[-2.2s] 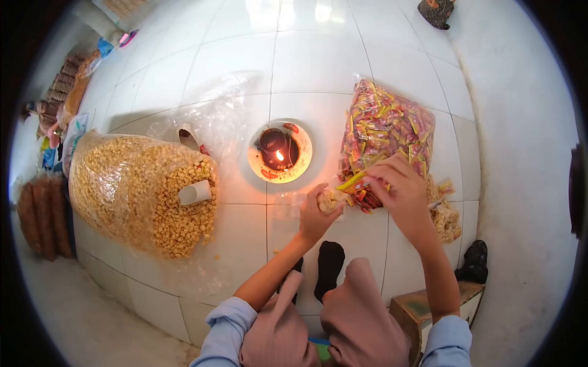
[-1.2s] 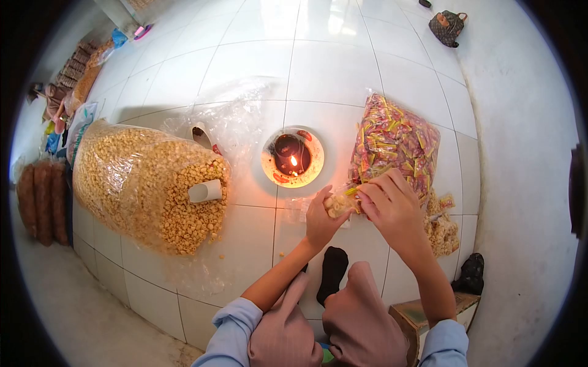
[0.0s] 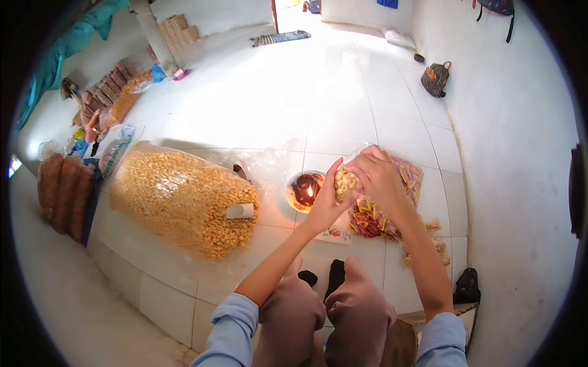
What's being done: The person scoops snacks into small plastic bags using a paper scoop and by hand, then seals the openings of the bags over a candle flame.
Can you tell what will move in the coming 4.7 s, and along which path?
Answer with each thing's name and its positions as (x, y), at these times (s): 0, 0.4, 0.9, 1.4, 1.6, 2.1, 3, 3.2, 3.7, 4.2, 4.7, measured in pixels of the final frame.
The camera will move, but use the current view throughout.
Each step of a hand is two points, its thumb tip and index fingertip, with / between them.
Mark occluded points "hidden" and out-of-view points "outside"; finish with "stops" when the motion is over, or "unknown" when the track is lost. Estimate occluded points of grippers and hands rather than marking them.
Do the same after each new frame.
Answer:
small clear plastic bag of snacks: (345, 182) (306, 184) (287, 180) (241, 192) (224, 202) (215, 234) (225, 227) (226, 221) (229, 216) (216, 219) (221, 203)
white paper scoop: (240, 211) (240, 211) (240, 211) (240, 211) (240, 211) (241, 214) (245, 203) (238, 194) (237, 200) (246, 213) (239, 215)
left hand: (356, 194)/(342, 162) (314, 193)/(313, 171) (289, 184)/(279, 166) (248, 201)/(237, 182) (233, 207)/(220, 191) (224, 229)/(214, 229) (232, 225)/(223, 226) (232, 218)/(221, 218) (236, 214)/(223, 213) (222, 219)/(215, 216) (227, 203)/(223, 200)
right hand: (349, 173)/(352, 171) (313, 164)/(311, 154) (292, 172)/(295, 164) (243, 196)/(242, 179) (230, 193)/(228, 184) (242, 218)/(239, 199) (242, 208)/(234, 191) (235, 196)/(225, 179) (235, 194)/(219, 184) (243, 218)/(239, 202) (221, 193)/(222, 192)

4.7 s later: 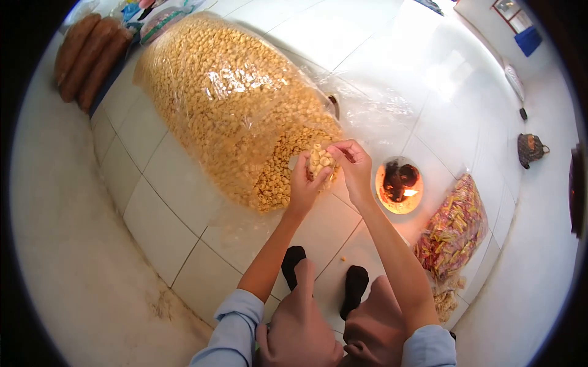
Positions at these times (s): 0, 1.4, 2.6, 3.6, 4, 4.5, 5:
small clear plastic bag of snacks: (320, 161) (489, 286) (493, 292) (498, 279) (498, 282) (492, 286) (484, 289)
left hand: (330, 166)/(321, 155) (513, 248)/(510, 243) (522, 248)/(518, 240) (519, 254)/(523, 241) (515, 260)/(524, 248) (506, 255)/(511, 251) (503, 268)/(511, 254)
right hand: (331, 148)/(331, 146) (526, 266)/(526, 251) (531, 268)/(536, 257) (525, 262)/(526, 256) (521, 266)/(529, 256) (521, 265)/(524, 262) (509, 269)/(513, 268)

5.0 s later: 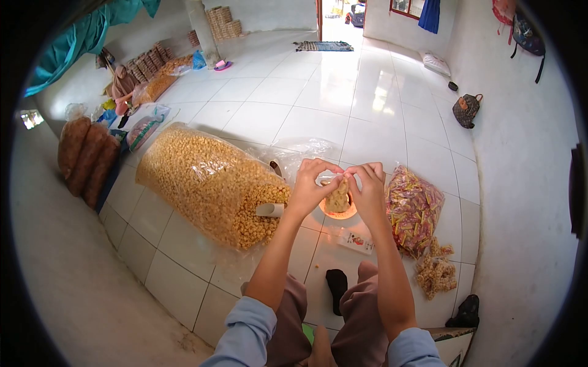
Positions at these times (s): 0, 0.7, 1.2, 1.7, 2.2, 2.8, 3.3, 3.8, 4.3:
small clear plastic bag of snacks: (338, 195) (350, 206) (341, 233) (344, 228) (344, 226) (346, 223) (348, 219) stops
left hand: (338, 177)/(337, 168) (341, 183)/(340, 183) (335, 220)/(333, 222) (338, 216)/(336, 217) (335, 216)/(334, 217) (334, 213)/(333, 215) (333, 210)/(333, 213) (334, 207)/(335, 211) (335, 205)/(326, 203)
right hand: (348, 176)/(351, 174) (358, 182)/(356, 182) (347, 219)/(345, 220) (349, 213)/(347, 215) (344, 211)/(344, 213) (344, 209)/(345, 212) (345, 206)/(344, 207) (346, 204)/(345, 205) (349, 201)/(348, 203)

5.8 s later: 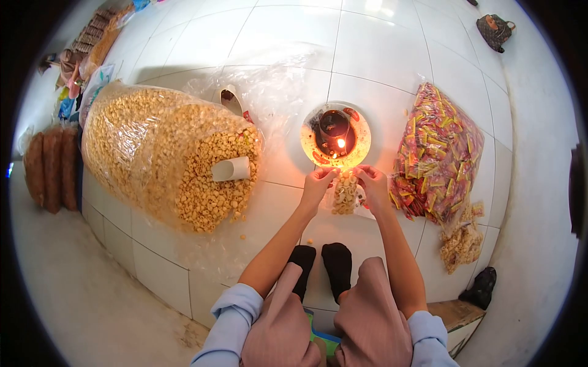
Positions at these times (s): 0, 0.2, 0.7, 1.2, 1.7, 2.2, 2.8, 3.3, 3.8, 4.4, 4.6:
small clear plastic bag of snacks: (345, 193) (346, 191) (339, 190) (342, 181) (342, 173) (344, 170) (352, 171) (347, 204) (376, 226) (523, 236) (540, 239)
left hand: (337, 169)/(336, 168) (335, 168)/(335, 169) (326, 165)/(328, 166) (326, 161)/(329, 161) (326, 154)/(327, 156) (327, 151)/(329, 153) (338, 152)/(339, 153) (332, 182)/(325, 175) (364, 228)/(357, 218) (544, 304)/(560, 254) unknown
right hand: (356, 169)/(354, 168) (357, 167)/(354, 167) (360, 164)/(354, 167) (355, 158)/(353, 158) (354, 151)/(352, 152) (357, 146)/(354, 147) (367, 148)/(364, 149) (357, 182)/(356, 180) (406, 218)/(406, 212) unknown

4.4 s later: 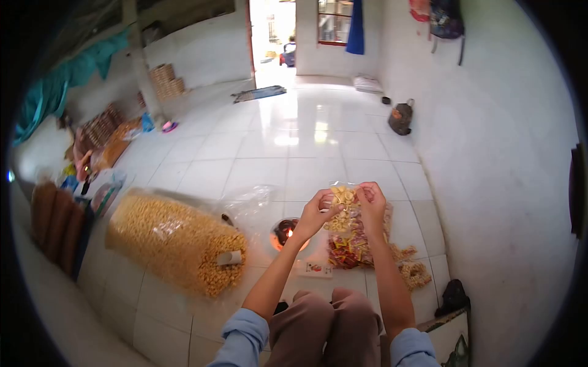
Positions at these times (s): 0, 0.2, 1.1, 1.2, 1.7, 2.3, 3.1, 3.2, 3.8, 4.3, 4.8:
small clear plastic bag of snacks: (343, 207) (375, 207) (404, 275) stops
small empty clear plastic bag: hidden hidden hidden hidden (303, 262) (294, 268) (290, 263) (286, 263) (275, 225) (286, 215) (276, 221)
left hand: (341, 205)/(334, 193) (378, 203)/(371, 194) (398, 270)/(401, 262) (384, 267)/(387, 261) (273, 288)/(275, 285) (286, 266)/(288, 264) (280, 262)/(279, 264) (275, 260)/(273, 261) (267, 221)/(268, 217) (264, 218)/(250, 210) (269, 225)/(265, 226)
right hand: (359, 187)/(360, 187) (395, 193)/(395, 189) (413, 275)/(418, 276) (410, 271)/(416, 270) (313, 265)/(312, 266) (298, 274)/(303, 267) (297, 273)/(302, 266) (297, 274)/(302, 268) (288, 218)/(286, 214) (302, 212)/(301, 214) (286, 215)/(287, 208)

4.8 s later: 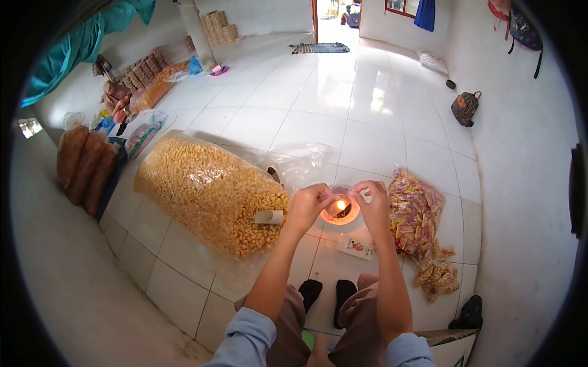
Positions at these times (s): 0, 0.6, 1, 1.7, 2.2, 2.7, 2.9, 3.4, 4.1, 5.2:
small empty clear plastic bag: (342, 195) (345, 201) (344, 201) (347, 205) (340, 205) (341, 203) (341, 202) (344, 207) (236, 221) (243, 227)
left hand: (333, 199)/(327, 199) (334, 205)/(332, 202) (330, 207)/(329, 203) (332, 210)/(331, 203) (315, 207)/(311, 206) (311, 202)/(311, 197) (314, 203)/(312, 194) (342, 217)/(341, 198) (249, 219)/(241, 217) (251, 225)/(246, 225)
right hand: (355, 191)/(359, 183) (364, 200)/(355, 196) (361, 202)/(353, 195) (354, 206)/(348, 199) (360, 206)/(356, 199) (371, 203)/(365, 197) (369, 202)/(364, 197) (345, 209)/(342, 203) (278, 195)/(276, 196) (269, 222)/(263, 208)

